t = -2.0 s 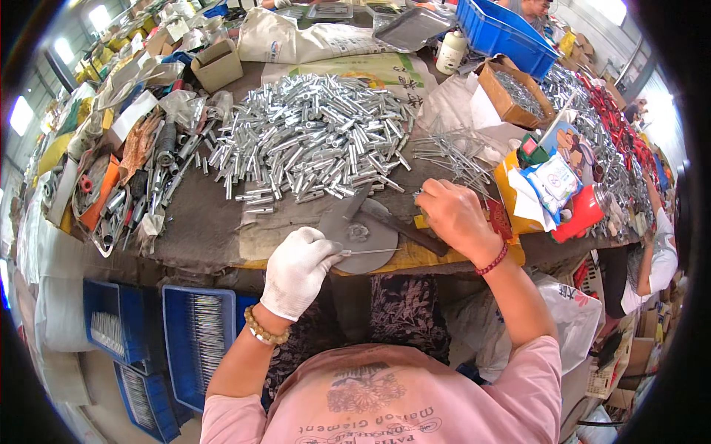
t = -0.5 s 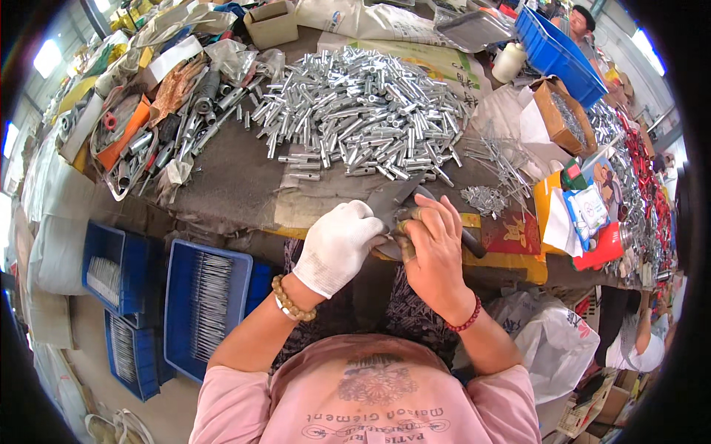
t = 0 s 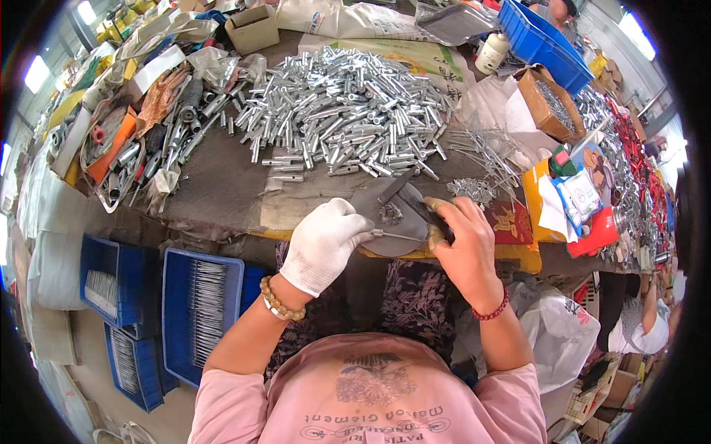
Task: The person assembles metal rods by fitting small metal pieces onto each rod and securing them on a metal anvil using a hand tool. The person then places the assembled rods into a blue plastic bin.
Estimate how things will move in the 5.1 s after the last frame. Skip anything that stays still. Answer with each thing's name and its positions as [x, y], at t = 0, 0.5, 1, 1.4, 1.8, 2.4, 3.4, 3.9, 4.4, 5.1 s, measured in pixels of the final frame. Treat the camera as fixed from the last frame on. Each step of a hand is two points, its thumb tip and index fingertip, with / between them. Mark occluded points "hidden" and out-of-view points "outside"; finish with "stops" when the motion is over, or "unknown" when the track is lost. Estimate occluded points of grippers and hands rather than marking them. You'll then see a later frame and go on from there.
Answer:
hammer with dark handle: [416, 204] [417, 232] [404, 239] [406, 210] stops
metal rod with socket end: [387, 234] [381, 233] [389, 232] [383, 241] [377, 248] [292, 258] hidden hidden hidden hidden
left hand: [366, 238]/[368, 228] [364, 238]/[366, 228] [364, 239]/[366, 227] [363, 244]/[365, 233] [355, 253]/[351, 224] [289, 259]/[266, 231] [194, 297]/[189, 299] [337, 225]/[340, 191] [344, 218]/[353, 192] [365, 182]/[369, 172]
right hand: [439, 234]/[432, 203] [436, 264]/[426, 232] [434, 267]/[419, 240] [425, 240]/[414, 218] [383, 290]/[390, 278] [407, 260]/[404, 231] [425, 238]/[419, 218] [417, 213]/[424, 180] [412, 238]/[433, 191] [505, 203]/[507, 198]

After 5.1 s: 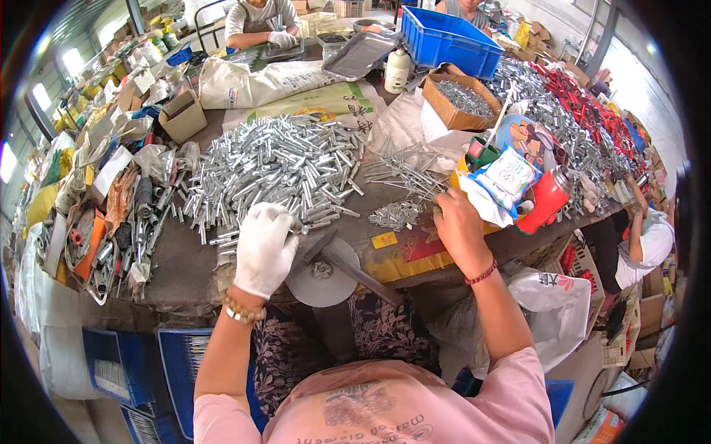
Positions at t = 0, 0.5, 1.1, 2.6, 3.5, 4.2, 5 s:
thin metal rod: [428, 196] [390, 233] [328, 287] [340, 283] hidden [344, 286] [339, 293]
left hand: [295, 239]/[294, 230] [311, 294]/[307, 286] [308, 299]/[306, 289] [311, 297]/[307, 286] stops
right hand: [439, 211]/[438, 206] [382, 268]/[379, 259] [351, 290]/[348, 289] [390, 221]/[389, 214] [332, 288]/[328, 281] [374, 280]/[354, 258] [358, 300]/[356, 293]

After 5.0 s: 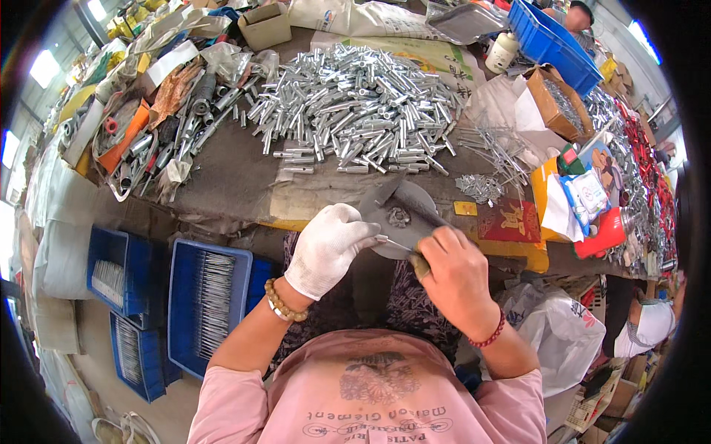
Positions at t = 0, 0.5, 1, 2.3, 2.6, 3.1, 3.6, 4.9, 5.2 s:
silver tubular socket: [379, 238] [379, 238] [348, 243] hidden hidden hidden hidden hidden hidden
thin metal rod: [404, 248] [387, 270] [363, 275] hidden hidden hidden hidden hidden hidden
silver tubular socket: hidden hidden hidden hidden hidden [356, 206] [374, 222] [374, 230] [375, 233]
thin metal rod: hidden hidden hidden hidden hidden hidden [517, 183] [394, 232] [390, 234]
left hand: [370, 244]/[376, 229] [364, 255]/[355, 222] [346, 261]/[330, 228] [198, 225]/[195, 223] [293, 179]/[291, 171] [351, 211]/[347, 204] [372, 231]/[372, 220] [368, 237]/[367, 227] [366, 239]/[367, 230]
right hand: [421, 261]/[424, 253] [390, 293]/[387, 286] [381, 293]/[375, 277] [435, 234]/[426, 223] [426, 249]/[426, 232] [498, 171]/[505, 155] [526, 210]/[532, 184] [419, 242]/[414, 237] [414, 242]/[407, 239]

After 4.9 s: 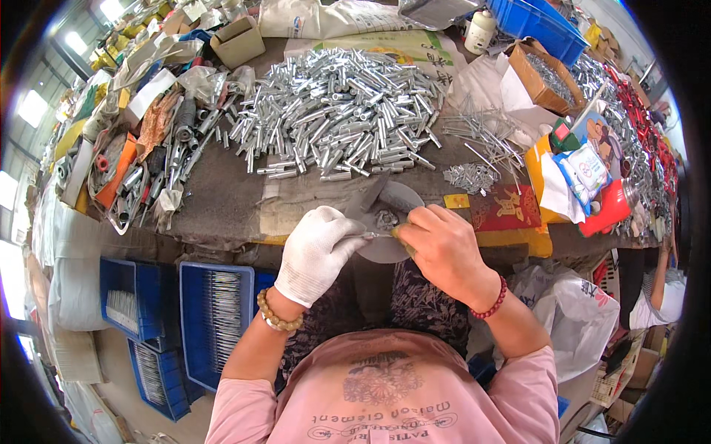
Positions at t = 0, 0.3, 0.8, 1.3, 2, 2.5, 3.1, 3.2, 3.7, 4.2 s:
right hand: [412, 242]/[406, 238] [407, 242]/[399, 240] [459, 180]/[457, 172] [470, 186]/[466, 177] [467, 197]/[465, 186] [466, 194]/[466, 185] [455, 203]/[455, 190] [455, 202]/[452, 190] [448, 194]/[444, 186] [411, 193]/[412, 190]

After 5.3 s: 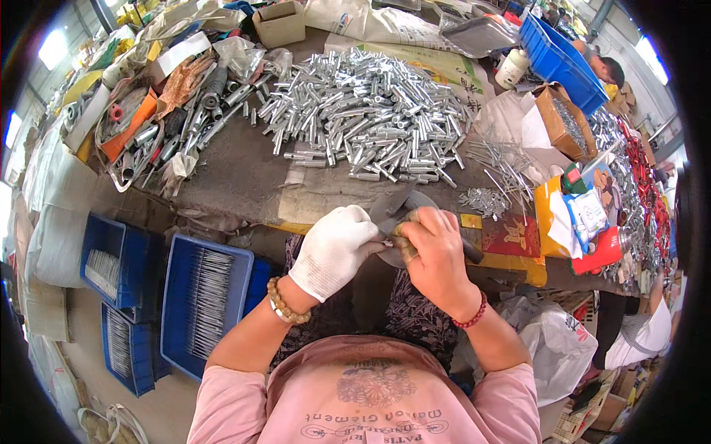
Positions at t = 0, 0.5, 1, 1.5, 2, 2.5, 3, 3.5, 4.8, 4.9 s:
hammer with dark handle: [420, 201] [420, 201] [428, 213] [419, 244] [424, 242] [439, 242] [460, 246] [426, 218] [432, 212] [432, 212]
silver tubular socket: [386, 243] [384, 240] [385, 240] [384, 241] [383, 242] [384, 241] [387, 241] [385, 243] [203, 301] [201, 304]
thin metal rod: hidden hidden [415, 242] [410, 243] [405, 244] [413, 247] [418, 244] [411, 246] [224, 312] [221, 314]
left hand: [379, 251]/[373, 241] [378, 249]/[374, 240] [377, 249]/[378, 236] [376, 248]/[376, 238] [372, 248]/[373, 237] [375, 248]/[377, 238] [378, 247]/[379, 237] [376, 251]/[379, 237] [208, 302]/[195, 298] [205, 305]/[193, 302]
right hand: [403, 243]/[404, 236] [401, 243]/[397, 237] [445, 234]/[442, 208] [443, 280]/[430, 246] [441, 275]/[433, 242] [453, 273]/[453, 239] [457, 274]/[456, 244] [441, 252]/[431, 227] [446, 238]/[441, 216] [449, 236]/[444, 214]

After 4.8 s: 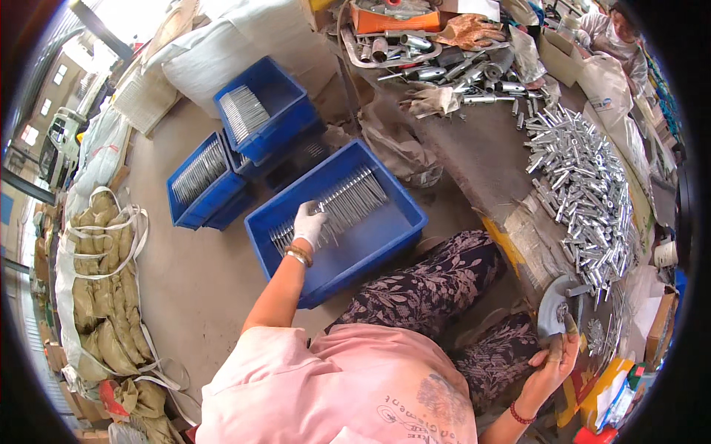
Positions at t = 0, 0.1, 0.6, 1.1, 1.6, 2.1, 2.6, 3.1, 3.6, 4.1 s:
silver tubular socket: hidden hidden hidden hidden hidden [560, 256] [538, 303] [540, 307] [536, 309] [533, 308]
thin metal rod: hidden hidden hidden hidden hidden [611, 326] [598, 313] [546, 319] [543, 321] [540, 318]
left hand: [326, 213]/[316, 199] [318, 212]/[308, 199] [320, 208]/[307, 200] [382, 143]/[384, 142] [553, 256]/[559, 248] [554, 264]/[554, 255] [536, 305]/[539, 295] [535, 306]/[541, 298] [530, 309]/[537, 301] [526, 306]/[532, 300]
right hand: [558, 338]/[567, 320] [560, 338]/[570, 320] [562, 340]/[573, 322] [558, 343]/[565, 325] [528, 352]/[534, 338] [603, 339]/[607, 337] [592, 331]/[599, 325] [545, 341]/[553, 334] [543, 343]/[551, 337] [541, 338]/[545, 334]

